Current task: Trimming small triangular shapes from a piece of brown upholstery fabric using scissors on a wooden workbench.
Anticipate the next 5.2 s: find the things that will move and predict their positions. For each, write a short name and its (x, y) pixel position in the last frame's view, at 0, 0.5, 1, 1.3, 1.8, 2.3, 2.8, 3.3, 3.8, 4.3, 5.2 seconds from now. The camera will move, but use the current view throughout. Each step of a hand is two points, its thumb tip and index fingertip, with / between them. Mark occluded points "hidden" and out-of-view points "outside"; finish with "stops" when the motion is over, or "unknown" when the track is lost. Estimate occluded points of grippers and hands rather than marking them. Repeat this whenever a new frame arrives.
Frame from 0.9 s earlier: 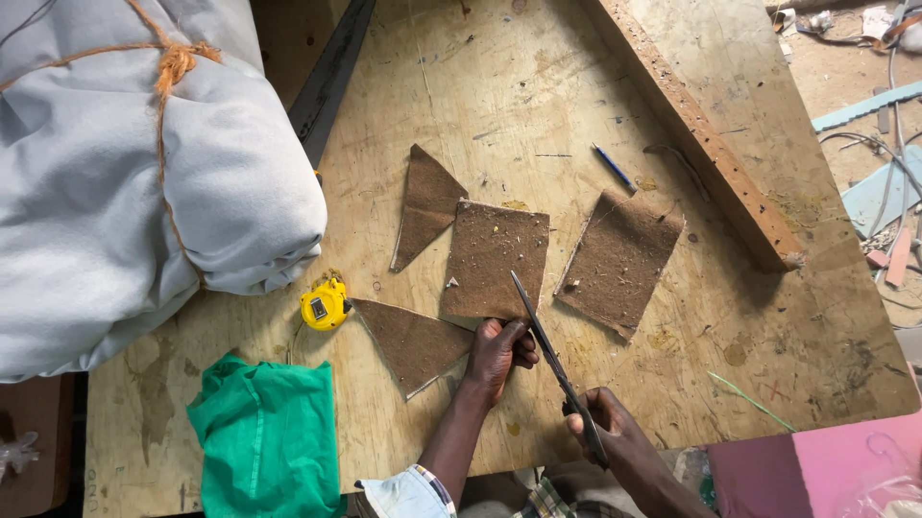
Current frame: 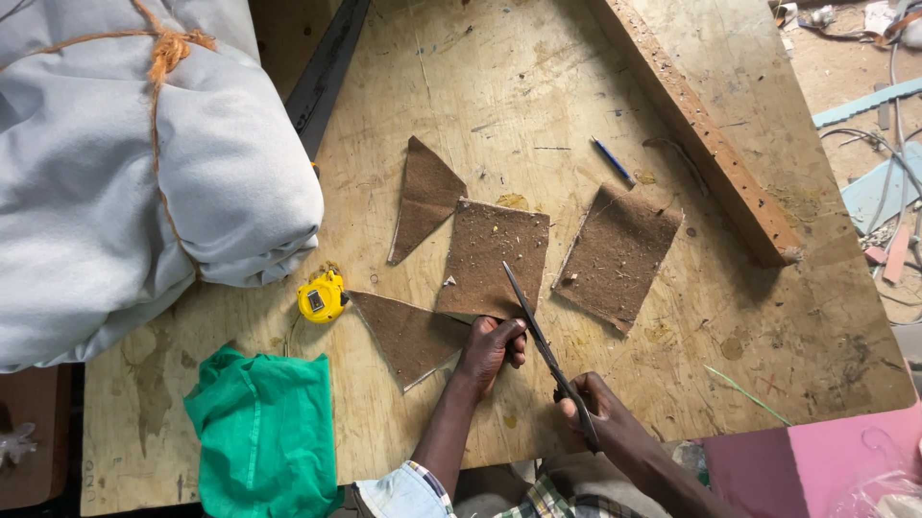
black-handled scissors: (549, 357) (550, 361) (550, 350) (550, 347) (545, 352) (530, 344) (555, 333) stops
brown square fabric piece: (494, 262) (492, 261) (498, 273) (497, 272) (496, 270) (498, 271) (525, 257) stops
left hand: (524, 321)/(522, 340) (523, 322)/(520, 340) (534, 332)/(529, 350) (503, 293)/(502, 330) (505, 299)/(497, 299) (506, 304)/(493, 290) (531, 292)/(526, 287) (527, 288)/(526, 301) (508, 278)/(500, 291) (373, 217)/(399, 171) (485, 286)/(470, 264)
right hand: (560, 401)/(573, 408) (558, 403)/(572, 405) (561, 386)/(573, 392) (562, 387)/(571, 393) (553, 389)/(567, 394) (538, 377)/(546, 387) (555, 371)/(566, 379) (554, 365)/(565, 371) (553, 368)/(569, 372) (555, 365)/(567, 371) (567, 362)/(580, 369)

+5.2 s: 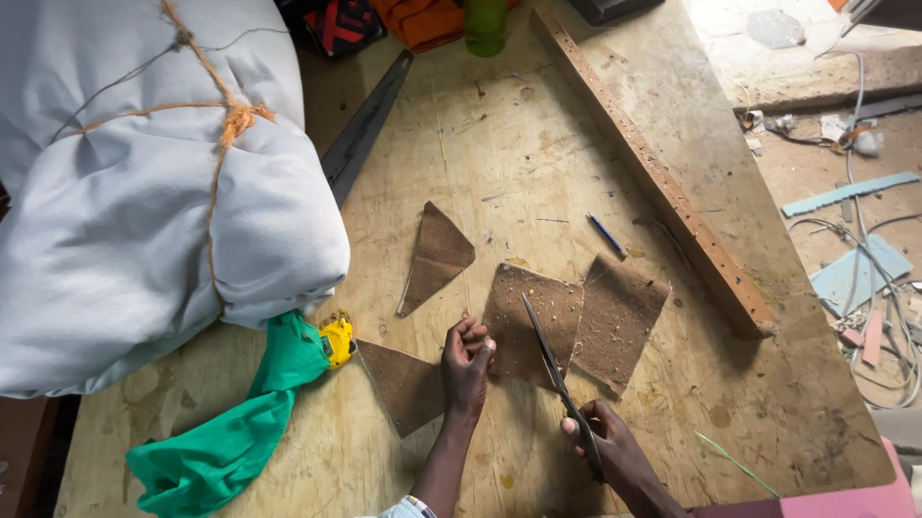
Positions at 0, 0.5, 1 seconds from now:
black-handled scissors: (559, 386) (554, 395) (537, 401)
brown square fabric piece: (532, 325) (520, 332) (511, 333)
left hand: (490, 342)/(475, 321) (505, 329)/(486, 309) (486, 331)/(467, 307)
right hand: (565, 420)/(577, 429) (565, 429)/(571, 437) (650, 402)/(652, 347)

